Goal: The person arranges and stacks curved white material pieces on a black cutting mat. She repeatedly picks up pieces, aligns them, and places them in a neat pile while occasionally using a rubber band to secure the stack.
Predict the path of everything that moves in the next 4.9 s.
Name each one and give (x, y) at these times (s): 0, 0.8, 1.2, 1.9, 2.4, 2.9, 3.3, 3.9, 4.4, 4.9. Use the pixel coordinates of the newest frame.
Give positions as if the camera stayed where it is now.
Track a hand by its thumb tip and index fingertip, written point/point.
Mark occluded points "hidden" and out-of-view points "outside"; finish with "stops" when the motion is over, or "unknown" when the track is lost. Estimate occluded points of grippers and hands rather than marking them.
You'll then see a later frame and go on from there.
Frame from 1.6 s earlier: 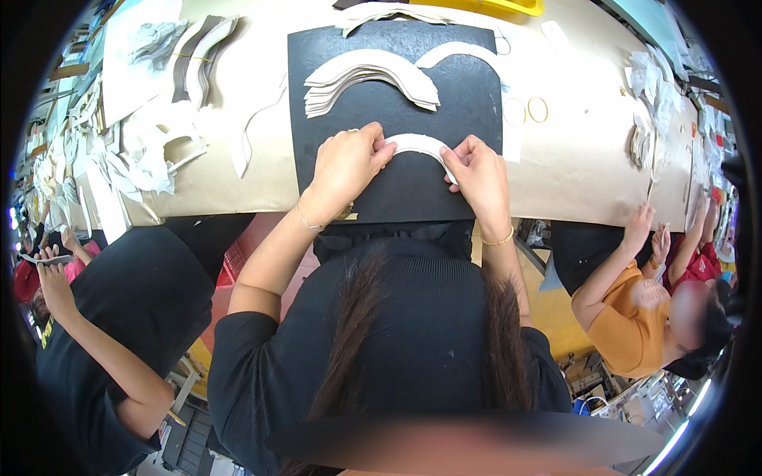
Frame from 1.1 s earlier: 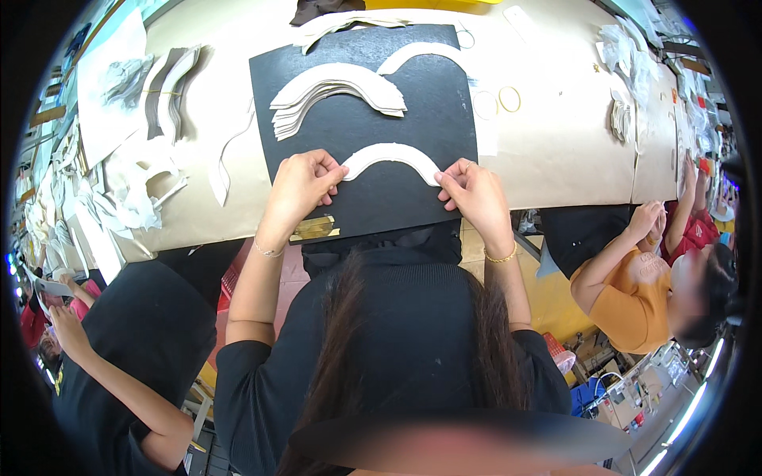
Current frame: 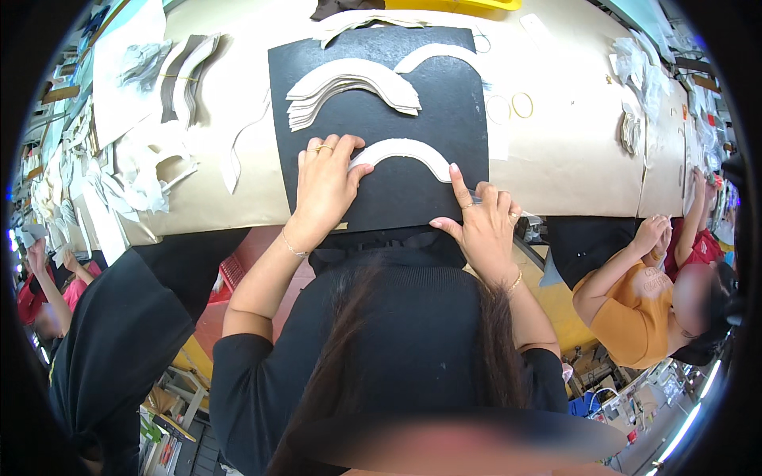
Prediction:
curved beige piece with white face: (402, 148) (405, 145) (391, 143) (398, 145) (411, 156) (303, 140) (232, 137) stops
curved beige piece with white face: hidden hidden hidden hidden hidden hidden (358, 69) (398, 153) stops
thin white curved strip: (402, 146) (402, 145) (392, 141) (550, 168) (526, 177) (472, 163) (491, 165) (436, 174) (397, 153) (395, 151)
left hand: (368, 166)/(359, 146) (382, 167)/(379, 156) (379, 166)/(378, 154) (376, 171)/(365, 142) (390, 168)/(381, 148) (274, 118)/(254, 102) (335, 79)/(331, 64) (394, 174)/(387, 144) (362, 164)/(357, 168) (366, 160)/(354, 167)
right hand: (433, 223)/(451, 171) (420, 160)/(411, 119) (401, 149)/(388, 136) (579, 157)/(581, 137) (553, 169)/(552, 152) (487, 152)/(484, 142) (512, 158)/(513, 144) (435, 171)/(430, 166) (430, 170)/(435, 172) (429, 161)/(438, 169)

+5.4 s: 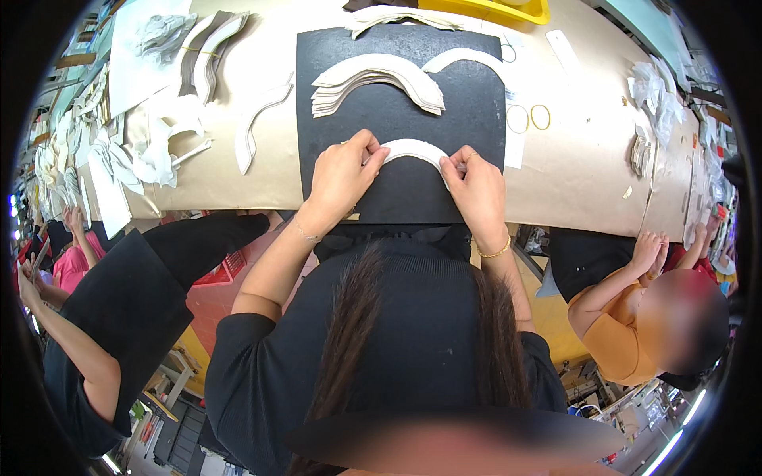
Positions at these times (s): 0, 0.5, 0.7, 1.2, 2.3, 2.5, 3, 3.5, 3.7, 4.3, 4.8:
curved beige piece with white face: (413, 150) (415, 150) (415, 149) (419, 145) (440, 154) (439, 153) (435, 152) (428, 137) (407, 123) (252, 123) (252, 123)
curved beige piece with white face: hidden hidden hidden hidden hidden hidden hidden hidden hidden (385, 60) (399, 87)
thin white curved strip: (413, 146) (415, 147) (415, 147) (419, 144) (441, 153) (441, 151) (570, 134) (549, 146) (550, 140) (501, 138) (534, 145)
left hand: (384, 150)/(371, 153) (374, 157)/(362, 161) (373, 157)/(362, 162) (384, 154)/(358, 145) (425, 152)/(417, 143) (421, 153)/(418, 148) (409, 156)/(409, 144) (404, 144)/(400, 147) (358, 132)/(365, 129) (343, 74)/(331, 52) (386, 113)/(383, 95)
right hand: (445, 160)/(454, 169) (456, 181)/(464, 189) (456, 181)/(462, 189) (457, 163)/(476, 153) (470, 134)/(474, 123) (442, 156)/(439, 139) (560, 148)/(559, 141) (549, 161)/(546, 146) (550, 155)/(546, 143) (509, 151)/(503, 138) (535, 157)/(533, 141)

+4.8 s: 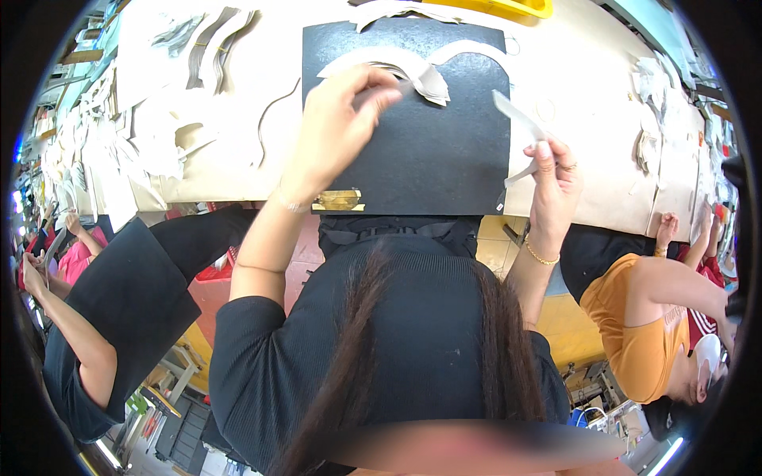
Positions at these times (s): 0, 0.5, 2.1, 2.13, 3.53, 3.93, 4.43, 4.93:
curved beige piece with white face: (402, 77) (423, 139) (423, 146) (424, 146) (417, 140) stops
thin white curved strip: (538, 136) (457, 162) (423, 144) stops
left hand: (390, 103)/(387, 86) (405, 148)/(400, 128) (382, 160)/(369, 157) (379, 161)/(367, 158) (429, 197)/(444, 170) (427, 195)/(448, 177) (424, 197)/(453, 180) (429, 197)/(448, 165)
right hand: (539, 148)/(537, 132) (472, 159)/(473, 159) (468, 170)/(475, 176) (469, 173)/(476, 179) (462, 160)/(467, 175) (475, 168)/(480, 180) (459, 167)/(465, 177) (466, 176)/(471, 185)

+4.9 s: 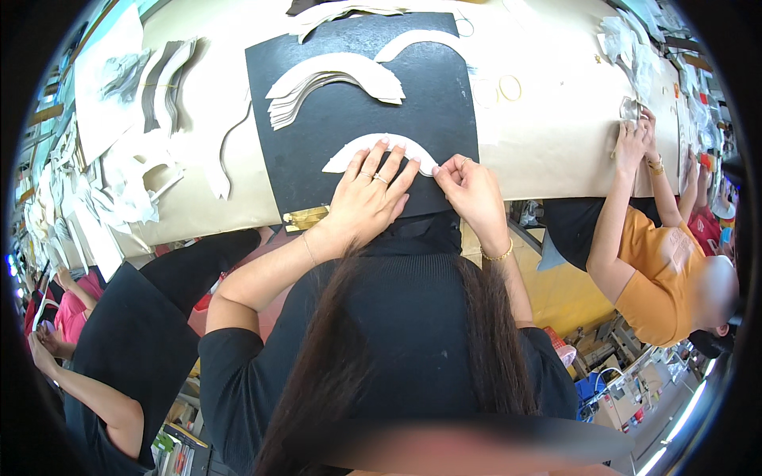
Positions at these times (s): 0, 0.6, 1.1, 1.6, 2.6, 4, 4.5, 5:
curved beige piece with white face: (383, 142) (383, 142) (379, 140) (379, 143) (216, 147) stops
curved beige piece with white face: hidden hidden hidden hidden (331, 63) (331, 63) (380, 130) (378, 133)
thin white curved strip: (424, 36) (424, 36) (424, 36) (424, 36) (453, 47) (401, 172) (387, 135) (385, 135)
left hand: (402, 197)/(416, 162) (422, 212)/(440, 177) (388, 181)/(393, 148) (359, 160)/(347, 128) (210, 154)/(196, 149) (380, 178)/(375, 171) (365, 136)/(349, 145) (361, 135)/(345, 143)
right hand: (436, 170)/(443, 178) (449, 179)/(467, 181) (427, 153)/(444, 145) (426, 148)/(441, 141) (493, 67)/(497, 62) (419, 177)/(422, 174) (409, 136)/(421, 143) (407, 137)/(420, 144)

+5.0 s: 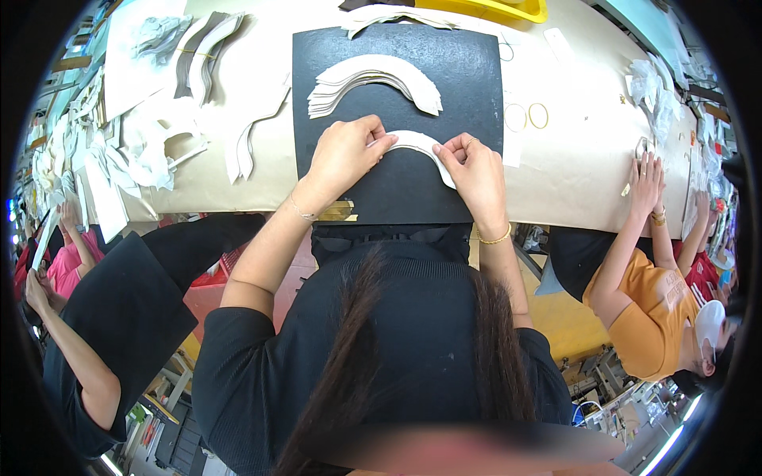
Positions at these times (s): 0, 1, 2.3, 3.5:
left hand: (394, 138)/(376, 143) (371, 147)/(354, 158) (356, 155)/(358, 152) (366, 156)/(367, 151)
right hand: (437, 147)/(447, 155) (454, 173)/(464, 174) (446, 249)/(447, 248) (465, 231)/(467, 233)

